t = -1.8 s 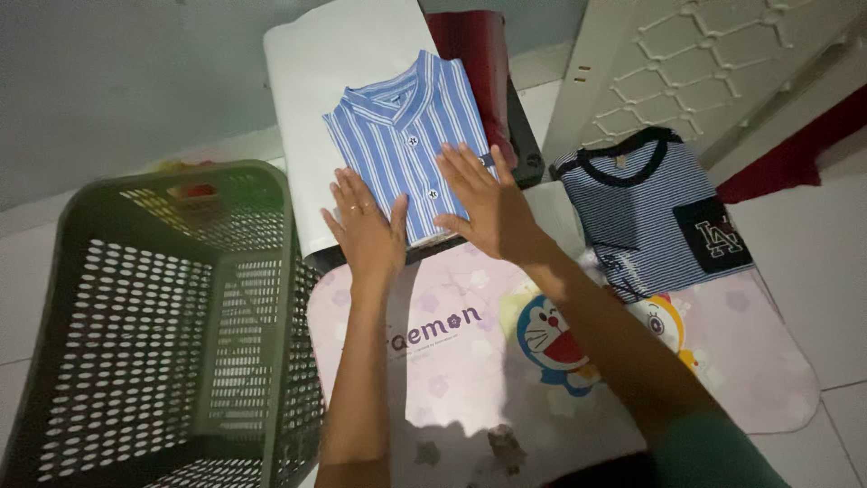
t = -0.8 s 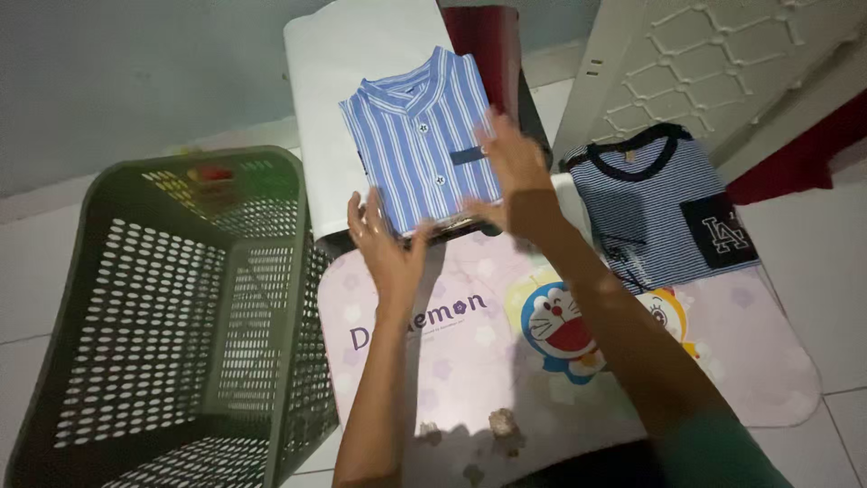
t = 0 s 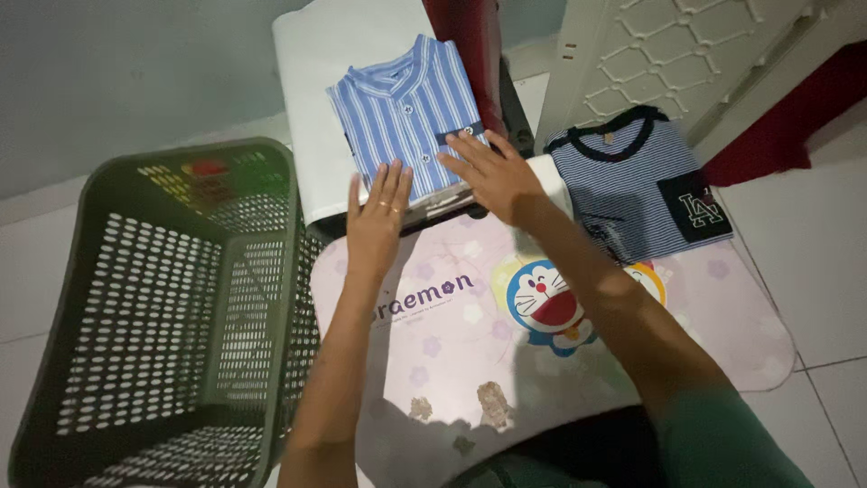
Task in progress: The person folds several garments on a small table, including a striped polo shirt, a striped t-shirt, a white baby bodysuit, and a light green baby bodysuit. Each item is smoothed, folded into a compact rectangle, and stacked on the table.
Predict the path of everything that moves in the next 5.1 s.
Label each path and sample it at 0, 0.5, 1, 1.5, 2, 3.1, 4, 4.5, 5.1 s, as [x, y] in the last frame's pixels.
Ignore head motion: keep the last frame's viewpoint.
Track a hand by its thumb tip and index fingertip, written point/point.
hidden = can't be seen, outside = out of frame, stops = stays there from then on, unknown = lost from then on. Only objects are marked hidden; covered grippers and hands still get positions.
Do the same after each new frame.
navy striped t-shirt: [638, 188] [638, 188] [639, 191] [602, 298] [602, 306] [484, 319] [478, 305] [479, 299] [486, 300]
folded white garment: [550, 183] [550, 183] [550, 183] [550, 183] [550, 183] [550, 183] [550, 183] [527, 183] [574, 169]
left hand: [398, 201]/[407, 163] [506, 243]/[515, 223] [585, 254]/[583, 223] [536, 302]/[529, 278] [571, 217]/[591, 209] [375, 289]/[376, 273] [378, 272]/[363, 258] [452, 318]/[419, 267] [442, 318]/[412, 266]
right hand: [477, 190]/[442, 154] [590, 175]/[590, 158] [601, 266]/[613, 250] [647, 251]/[655, 243] [686, 249]/[692, 240] [469, 320]/[468, 310] [566, 223]/[567, 217] [558, 180]/[571, 202] [587, 172]/[608, 151]

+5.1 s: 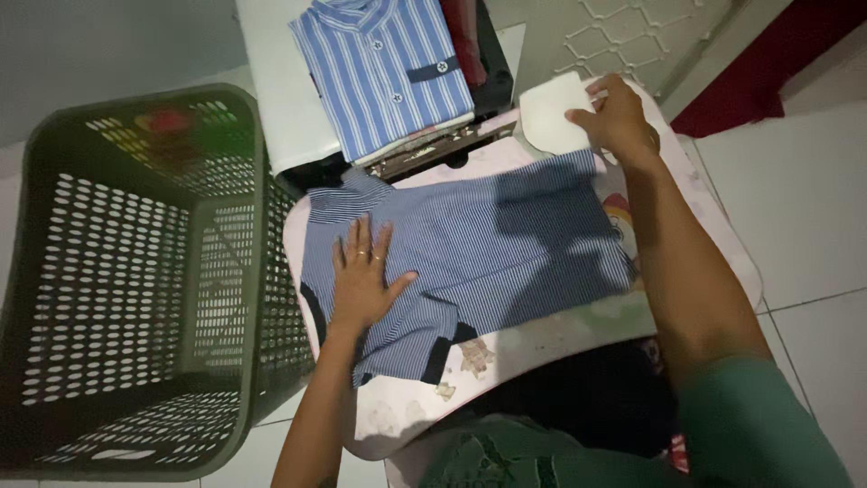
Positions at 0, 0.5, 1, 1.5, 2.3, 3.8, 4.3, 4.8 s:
navy striped t-shirt: [461, 258] [464, 271] [451, 272] [452, 271] [446, 276] [457, 270] [453, 269] [449, 269]
left hand: [416, 277]/[383, 224] [428, 369]/[434, 265] [437, 279]/[409, 227] [434, 269]/[400, 214] [365, 254]/[313, 222] [363, 224]/[327, 191] [372, 224]/[325, 187] [452, 258]/[440, 203]
right hand: [569, 119]/[593, 94] [515, 196]/[511, 183] [469, 267]/[455, 220] [504, 231]/[514, 179] [454, 248]/[452, 189] [357, 244]/[353, 202] [435, 275]/[430, 218] [520, 228]/[537, 180]

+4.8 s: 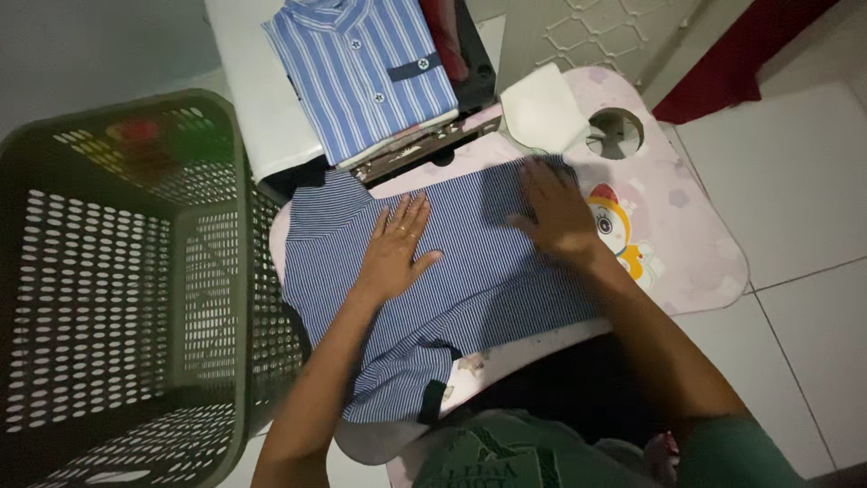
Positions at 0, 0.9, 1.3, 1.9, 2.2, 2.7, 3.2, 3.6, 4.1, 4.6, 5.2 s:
navy striped t-shirt: [440, 268] [441, 260] [439, 265] [437, 278] [443, 275] [442, 273] [444, 272] [443, 269] [439, 266] [437, 258] [436, 247]
left hand: [442, 257]/[426, 203] [447, 341]/[433, 261] [408, 397]/[405, 376] [412, 355]/[399, 306] [427, 339]/[396, 281] [432, 341]/[386, 289] [391, 341]/[347, 300] [374, 379]/[333, 328] [361, 452]/[392, 403] [328, 358]/[335, 380] [317, 326]/[298, 303]
right hand: [507, 223]/[521, 174] [546, 300]/[548, 289] [560, 346]/[561, 336] [509, 303]/[502, 261] [508, 287]/[511, 228] [503, 317]/[505, 255] [498, 330]/[495, 269] [551, 316]/[540, 261] [588, 329]/[556, 293] [598, 296]/[581, 276] [573, 249]/[581, 227]

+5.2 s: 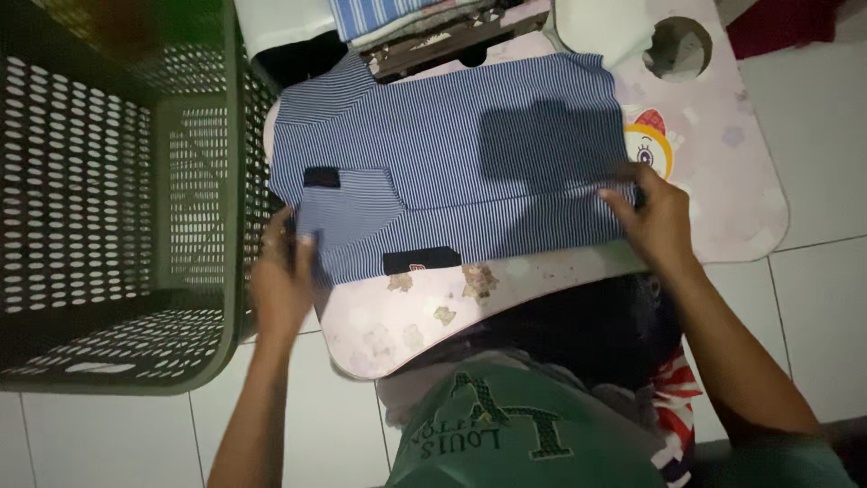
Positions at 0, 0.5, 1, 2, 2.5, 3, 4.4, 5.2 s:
navy striped t-shirt: [450, 171] [450, 176] [453, 187] [447, 187] [455, 193] [455, 193] [454, 199] [469, 207]
left hand: [308, 240]/[289, 211] [376, 260]/[331, 217] [468, 286]/[450, 220] [346, 277]/[299, 245] [318, 265]/[296, 243] [321, 243]/[303, 233] [392, 252]/[365, 205] [438, 150]/[451, 109]
right hand: [604, 195]/[618, 170] [567, 224]/[599, 180] [546, 272]/[563, 197] [452, 311]/[442, 238] [392, 311]/[375, 247] [385, 237]/[390, 214] [458, 253]/[453, 185] [545, 133]/[542, 99]

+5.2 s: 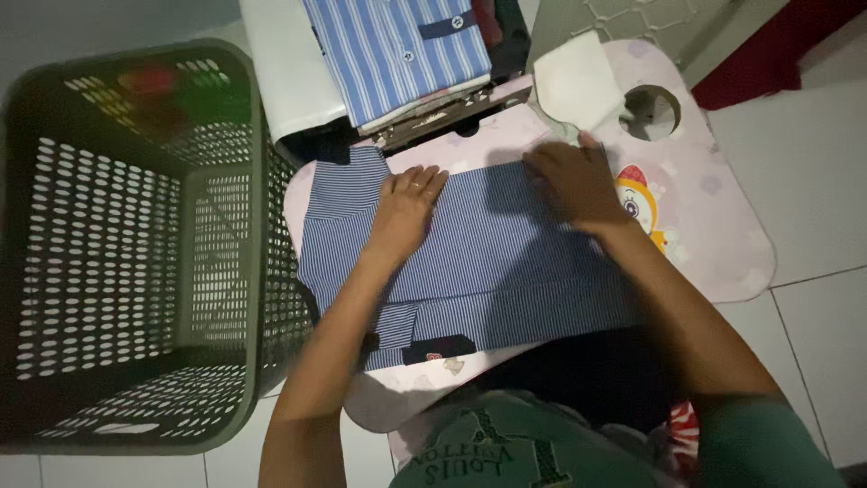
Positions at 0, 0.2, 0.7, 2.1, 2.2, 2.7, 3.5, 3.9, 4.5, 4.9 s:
navy striped t-shirt: [467, 258] [473, 260] [482, 262] [478, 286] [480, 283] [478, 283] [485, 279] [489, 278] [484, 273] [482, 270]
left hand: [435, 207]/[445, 171] [432, 208]/[428, 171] [333, 189]/[343, 170] [444, 280]/[449, 247] [463, 285]/[456, 235] [496, 298]/[485, 223] [367, 237]/[351, 234] [343, 240]/[329, 236] [344, 248]/[332, 235] [339, 266]/[346, 254]
right hand: [533, 187]/[528, 157] [544, 182]/[551, 166] [602, 164]/[599, 165] [595, 259]/[596, 245] [576, 265]/[587, 234] [544, 265]/[564, 198] [618, 209]/[624, 197] [503, 271]/[498, 209] [418, 303]/[409, 251] [410, 321]/[390, 303]

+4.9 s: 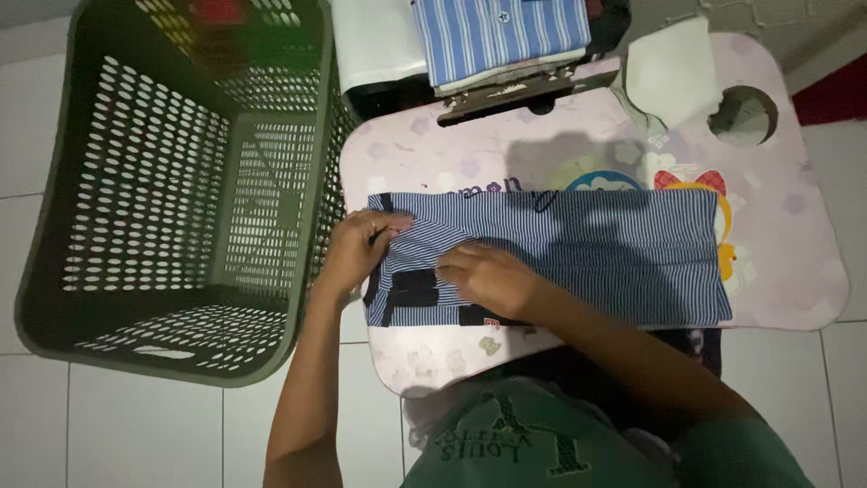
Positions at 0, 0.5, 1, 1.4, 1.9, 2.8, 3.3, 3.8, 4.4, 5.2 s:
navy striped t-shirt: [545, 258] [545, 262] [546, 261] [544, 261] [552, 258] [533, 257] [537, 251] [475, 250] stops
left hand: [398, 231]/[408, 219] [402, 233]/[399, 216] [449, 249]/[410, 197] [486, 271]/[447, 202] [558, 270]/[534, 198] [600, 313]/[580, 229] [600, 353]/[580, 261] [521, 348]/[510, 338] [419, 198]/[400, 181] [487, 239]/[463, 179]
right hand: [460, 297]/[442, 276] [452, 231]/[452, 199] [448, 237]/[458, 179] [483, 262]/[504, 195] [558, 263]/[589, 195] [672, 234]/[705, 229] [669, 185]/[652, 182] [428, 217]/[446, 174] [521, 191]/[532, 185] [499, 247]/[529, 183]

